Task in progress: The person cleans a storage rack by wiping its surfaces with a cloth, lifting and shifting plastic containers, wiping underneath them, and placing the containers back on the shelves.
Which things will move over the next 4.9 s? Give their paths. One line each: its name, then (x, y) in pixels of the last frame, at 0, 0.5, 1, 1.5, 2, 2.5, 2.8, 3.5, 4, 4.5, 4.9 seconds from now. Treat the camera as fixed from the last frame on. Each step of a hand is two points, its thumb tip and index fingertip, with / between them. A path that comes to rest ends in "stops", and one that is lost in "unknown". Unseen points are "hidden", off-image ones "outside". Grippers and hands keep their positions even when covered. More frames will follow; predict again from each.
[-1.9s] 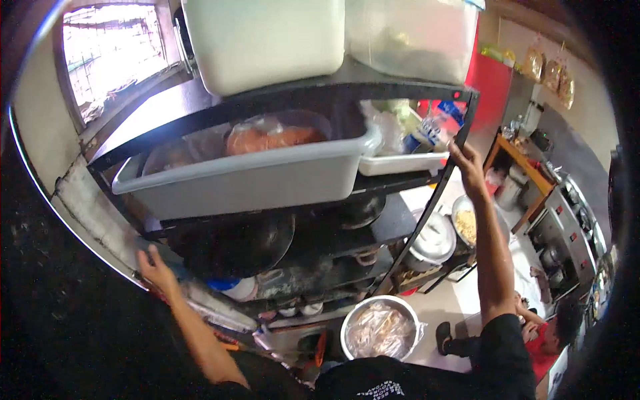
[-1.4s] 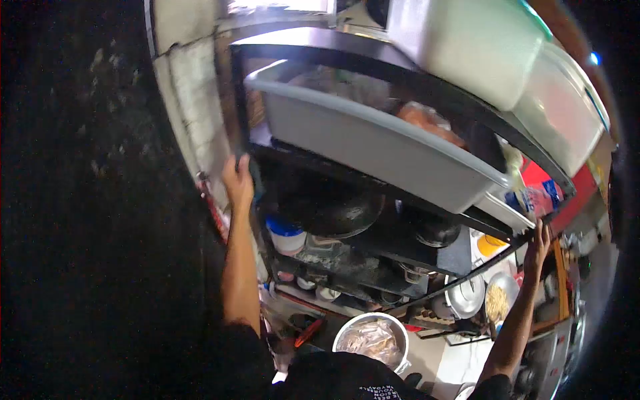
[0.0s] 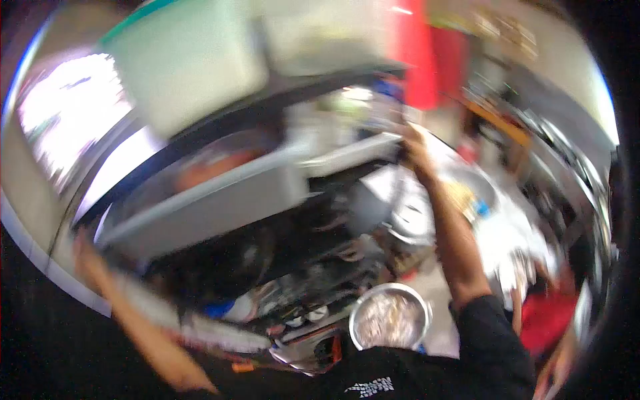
dark grey-blue cloth: (92, 245) (99, 263) (107, 281) (112, 188) (316, 85) (398, 71) (406, 74) (56, 198) (136, 156) (141, 151) (112, 168)
left hand: (85, 233)/(85, 229) (113, 223)/(108, 217) (92, 266)/(90, 268) (119, 197)/(110, 186) (306, 106)/(315, 82) (387, 83)/(393, 76) (391, 86)/(396, 80) (41, 181)/(31, 178) (140, 145)/(147, 143) (161, 123)/(163, 125) (113, 153)/(116, 153)
right hand: (402, 135)/(396, 132) (400, 129)/(396, 122) (402, 127)/(396, 123) (400, 127)/(395, 117) (401, 127)/(395, 123) (401, 129)/(395, 123) (401, 128)/(395, 126) (400, 129)/(396, 118) (402, 128)/(395, 124) (403, 129)/(397, 134) (404, 129)/(398, 132)

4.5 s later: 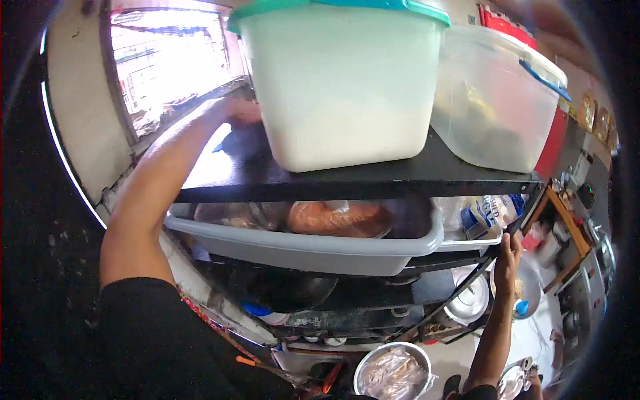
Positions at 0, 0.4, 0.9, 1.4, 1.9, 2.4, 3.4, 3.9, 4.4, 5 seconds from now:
dark grey-blue cloth: (240, 138) (199, 137) (213, 150) (186, 177) (255, 188) (205, 193) (201, 193) (148, 228) (149, 239) (347, 180)
plastic container with green lid: (342, 85) (342, 85) (342, 85) (342, 85) (342, 85) (342, 85) (274, 84) (223, 99) (193, 104) (204, 93)
left hand: (273, 118)/(272, 118) (205, 123)/(208, 123) (217, 145)/(221, 145) (181, 176)/(180, 173) (238, 193)/(233, 176) (190, 185)/(186, 174) (187, 186)/(183, 176) (118, 217)/(130, 205) (119, 233)/(129, 215) (347, 144)/(329, 124)
right hand: (507, 234)/(499, 234) (507, 235)/(500, 232) (509, 231)/(499, 233) (505, 234)/(502, 220) (505, 233)/(502, 220) (513, 221)/(555, 157) (260, 17)/(259, 8) (168, 45)/(175, 41) (136, 77)/(138, 58) (574, 223)/(585, 205)

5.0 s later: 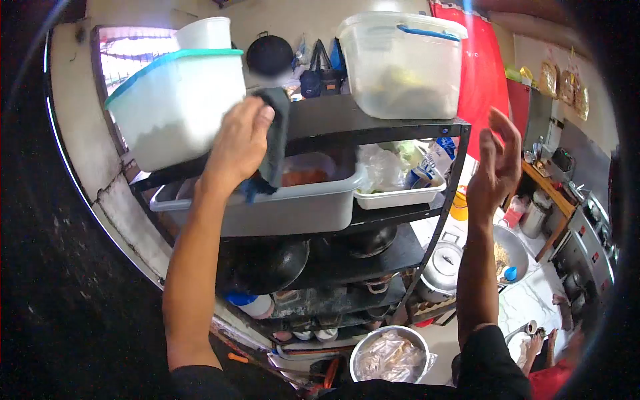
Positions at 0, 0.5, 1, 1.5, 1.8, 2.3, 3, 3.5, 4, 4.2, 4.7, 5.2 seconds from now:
dark grey-blue cloth: (272, 138) (313, 128) (272, 118) (287, 114) (304, 129) (422, 263) (126, 188) (127, 147) (147, 124) (177, 111) (210, 97) (157, 118)
plastic container with green lid: (178, 110) (178, 110) (178, 110) (178, 110) (178, 110) (178, 110) (179, 107) (185, 108) (197, 104) (218, 96) (243, 92) (230, 93)
left hand: (265, 112)/(257, 105) (336, 116)/(330, 109) (296, 108)/(286, 112) (305, 107)/(299, 106) (336, 117)/(342, 112) (395, 268)/(427, 253) (128, 143)/(117, 139) (124, 100)/(124, 72) (147, 73)/(150, 53) (180, 51)/(190, 30) (211, 36)/(226, 13) (143, 64)/(155, 31)
right hand: (483, 130)/(493, 114) (463, 176)/(456, 167) (460, 178)/(448, 176) (460, 178)/(448, 174) (461, 178)/(448, 175) (460, 178)/(449, 180) stops

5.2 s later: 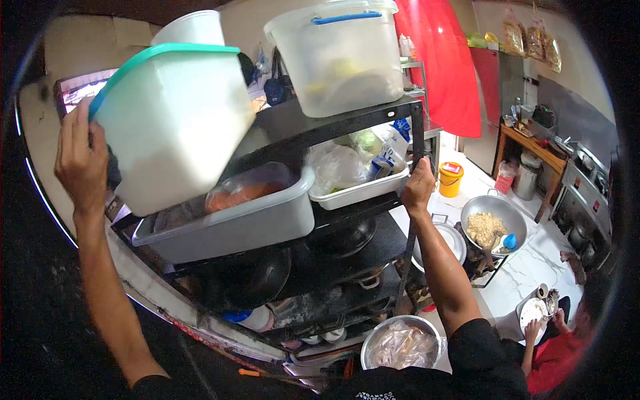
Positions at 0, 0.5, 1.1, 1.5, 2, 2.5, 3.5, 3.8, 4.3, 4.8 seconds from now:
dark grey-blue cloth: (110, 168) (177, 120) (191, 115) (194, 110) (198, 112) (182, 118) (154, 142) (146, 149) (102, 144) (140, 170)
plastic container with green lid: (172, 128) (222, 95) (231, 93) (233, 94) (236, 94) (226, 96) (207, 114) (217, 119) (165, 104) (181, 112)
clear container with blue handle: (338, 58) (338, 58) (338, 58) (338, 58) (340, 57) (341, 59) (298, 61) (312, 70) stops
left hand: (89, 124)/(91, 95) (165, 70)/(171, 47) (179, 63)/(181, 46) (183, 63)/(183, 50) (183, 63)/(185, 52) (168, 66)/(171, 46) (143, 90)/(141, 76) (144, 83)/(141, 69) (111, 92)/(100, 82) (121, 115)/(99, 105)
right hand: (422, 160)/(413, 166) (422, 159)/(413, 164) (425, 158)/(425, 152) (386, 30)/outside (367, 19)/(344, 2) (374, 10)/outside (430, 84)/(445, 31) (492, 212)/(506, 187) (458, 362)/(462, 351) (491, 195)/(493, 164)

